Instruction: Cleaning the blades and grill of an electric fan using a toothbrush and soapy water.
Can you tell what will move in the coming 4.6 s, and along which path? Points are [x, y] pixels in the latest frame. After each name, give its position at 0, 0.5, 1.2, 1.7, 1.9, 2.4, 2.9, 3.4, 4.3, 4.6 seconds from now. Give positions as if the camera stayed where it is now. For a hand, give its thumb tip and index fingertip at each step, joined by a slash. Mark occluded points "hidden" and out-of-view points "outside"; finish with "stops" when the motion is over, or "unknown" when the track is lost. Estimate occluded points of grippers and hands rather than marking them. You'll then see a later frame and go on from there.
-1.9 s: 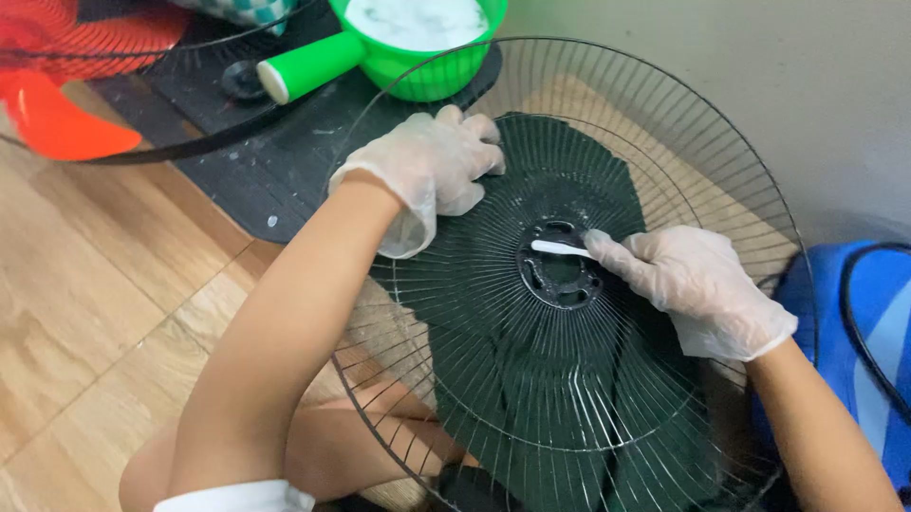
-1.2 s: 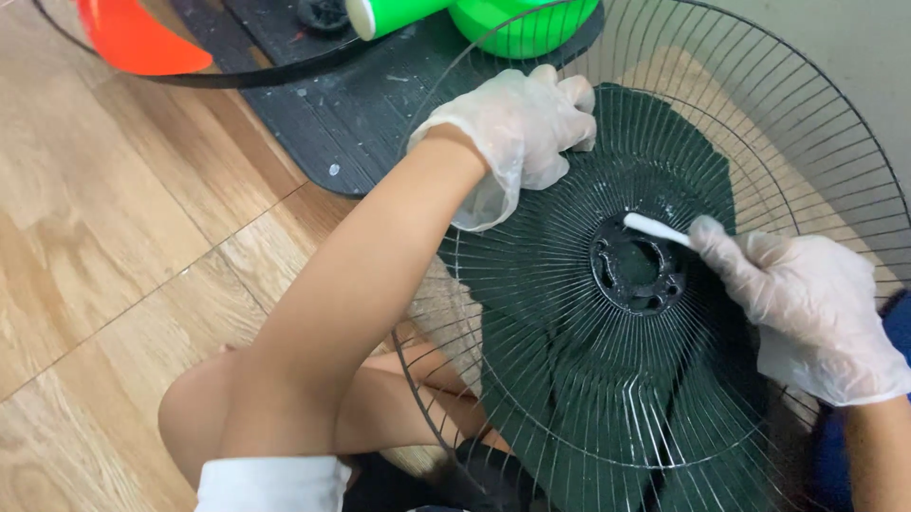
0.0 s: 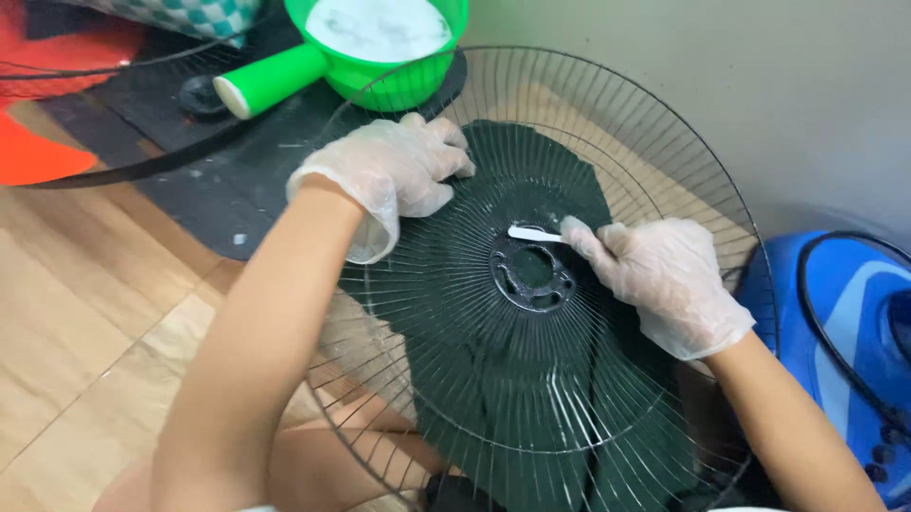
white toothbrush: [552, 238] [546, 245] [536, 261] [556, 256] [535, 282] [576, 164] [381, 22] [402, 28] [437, 40] [489, 68]
left hand: [436, 196]/[465, 173] [439, 200]/[466, 174] [438, 208]/[465, 185] [442, 215]/[469, 184] [439, 214]/[463, 182] [436, 211]/[460, 183] [448, 193]/[462, 173] [445, 178]/[468, 157] stops
right hand: [638, 273]/[566, 225] [578, 254]/[595, 255] [555, 262]/[605, 280] [573, 261]/[621, 276] [562, 277]/[610, 282] [612, 168]/[627, 196] [407, 7]/[419, 10] [390, 19]/[396, 19] [464, 57]/[472, 74] [534, 126]/[527, 107]

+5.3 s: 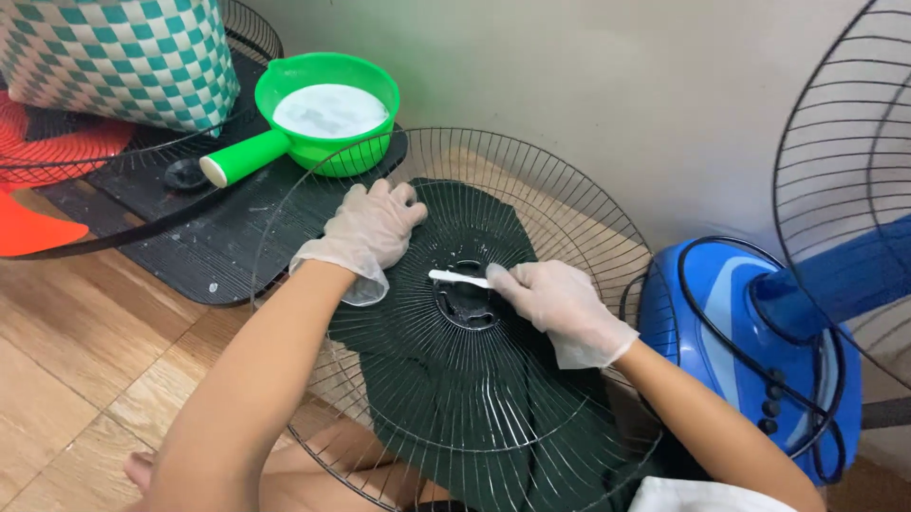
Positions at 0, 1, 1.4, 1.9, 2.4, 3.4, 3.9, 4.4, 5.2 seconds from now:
white toothbrush: [474, 282] [484, 285] [496, 281] [505, 281] [499, 282] [492, 277] [488, 283] [538, 209] [636, 170]
orange five-blade fan propeller: [21, 171] [21, 171] [21, 171] outside outside outside hidden hidden [438, 132]
left hand: [401, 232]/[414, 220] [403, 213]/[409, 208] [63, 213]/[67, 200] [88, 209]/[2, 236] outside outside unknown
right hand: [493, 272]/[520, 306] [498, 275]/[526, 287] [509, 275]/[536, 293] [520, 274]/[533, 278] [514, 276]/[530, 282] [514, 278]/[522, 282] [506, 279]/[526, 292] [563, 213]/[569, 235] [668, 177]/[634, 218]

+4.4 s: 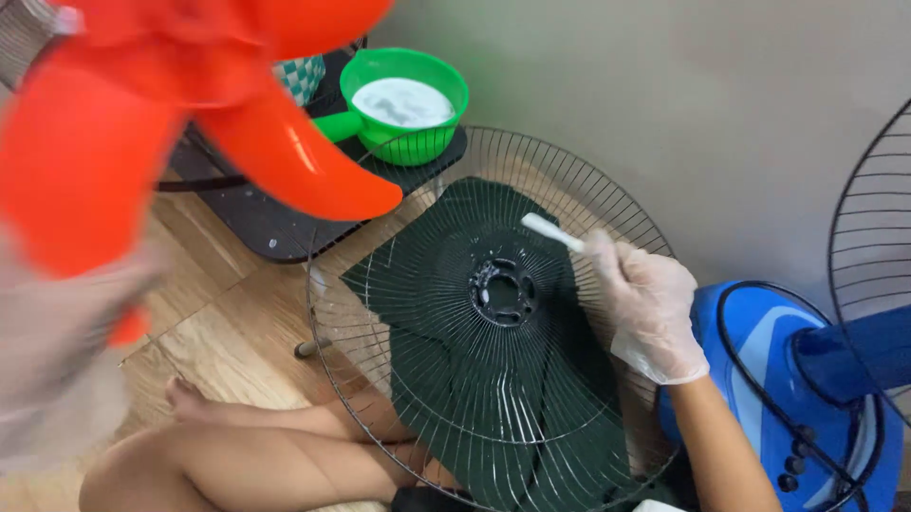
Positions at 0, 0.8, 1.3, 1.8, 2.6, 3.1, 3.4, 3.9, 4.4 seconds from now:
white toothbrush: [565, 239] [668, 217] [590, 249] [569, 290] [544, 308] [656, 225] [739, 196] [753, 226] [546, 277]
orange five-blade fan propeller: hidden [483, 153] [500, 224] [508, 313] [504, 308] [496, 271] [479, 239] [519, 240] [516, 287]
right hand: [589, 247]/[593, 270] [699, 229]/[659, 264] [618, 257]/[626, 301] [598, 286]/[617, 306] [567, 298]/[573, 320] [677, 240]/[663, 274] [756, 224]/[715, 260] [766, 248]/[719, 286] [570, 281]/[580, 311]

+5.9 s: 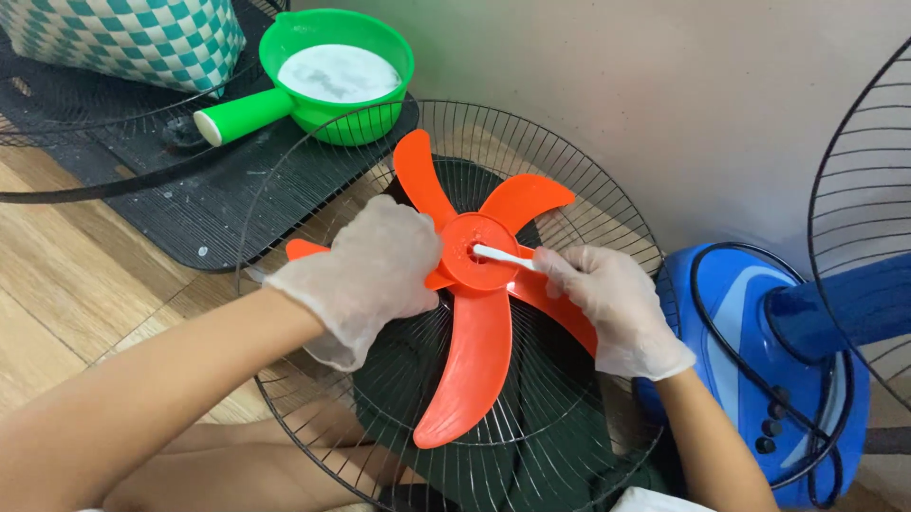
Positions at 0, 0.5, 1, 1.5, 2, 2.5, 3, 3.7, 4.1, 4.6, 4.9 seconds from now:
white toothbrush: [518, 260] [502, 255] [501, 257] [486, 273] [485, 242] [514, 242] [527, 233] [542, 243] [518, 259] [500, 238] [446, 160]
right hand: [532, 261]/[547, 290] [522, 257]/[539, 291] [528, 252]/[540, 280] [515, 250]/[539, 279] [514, 236]/[545, 255] [533, 237]/[576, 266] [547, 235]/[571, 254] [554, 235]/[572, 253] [547, 238]/[568, 260] [534, 245]/[534, 234] [488, 169]/[489, 155]

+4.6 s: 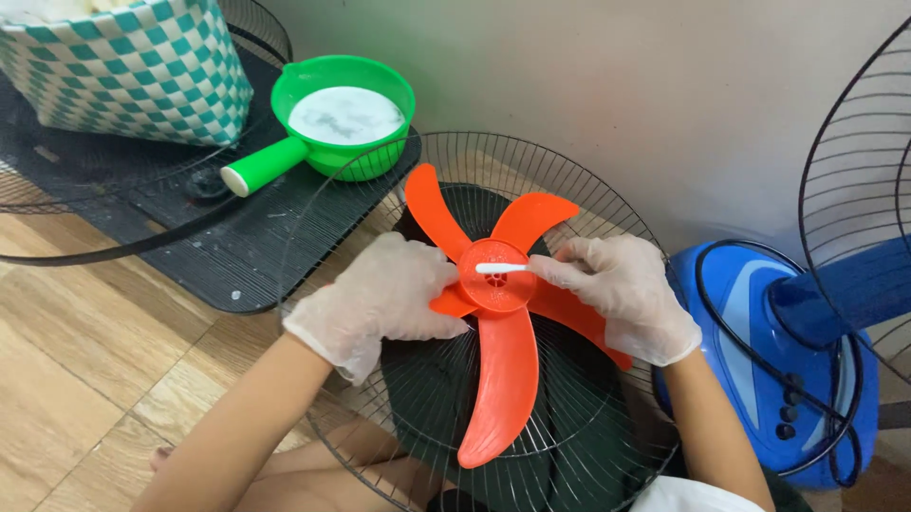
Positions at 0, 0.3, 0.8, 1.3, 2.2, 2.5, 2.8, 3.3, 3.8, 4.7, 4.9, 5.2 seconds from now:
white toothbrush: [517, 267] [465, 200] [413, 134] [373, 84] [490, 184] [523, 276] [527, 262] [530, 270] [533, 302] [538, 292] [538, 280] [531, 303]
orange five-blade fan propeller: [495, 276] [495, 268] [474, 275] [490, 267] [495, 270] [493, 272] [498, 273] stops
right hand: [550, 272]/[549, 261] [504, 207]/[503, 193] [383, 103]/[389, 103] [385, 77]/[408, 94] [535, 221]/[525, 209] [545, 268]/[562, 290] [550, 253]/[561, 272] [557, 276]/[563, 288] [553, 281]/[568, 300] [561, 272]/[571, 290] [565, 268]/[574, 289] [558, 280]/[559, 290]

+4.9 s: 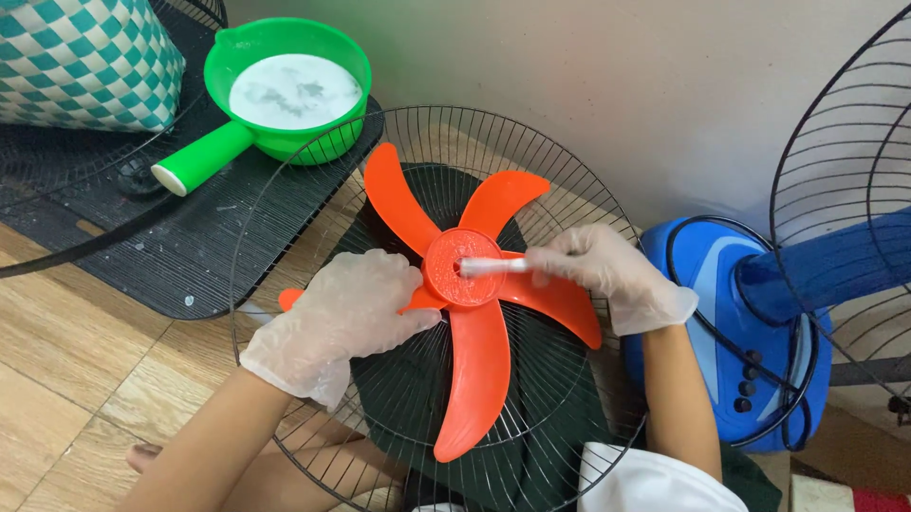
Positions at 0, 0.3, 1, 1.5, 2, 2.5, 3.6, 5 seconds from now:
white toothbrush: [507, 266] [500, 292] [504, 262] [507, 262] [496, 264] [512, 247] [540, 206] [536, 189]
left hand: [431, 319]/[398, 298] [432, 322]/[396, 299] [428, 318]/[392, 295] [428, 317]/[393, 294] [427, 316]/[393, 292] [423, 295]/[377, 278] [420, 335]/[395, 287] [424, 333]/[387, 299]
right hand: [534, 253]/[543, 274] [526, 268]/[528, 276] [531, 247]/[540, 270] [533, 251]/[542, 269] [525, 253]/[539, 267] [542, 266]/[540, 282] [558, 213]/[564, 227] [548, 198]/[555, 213]

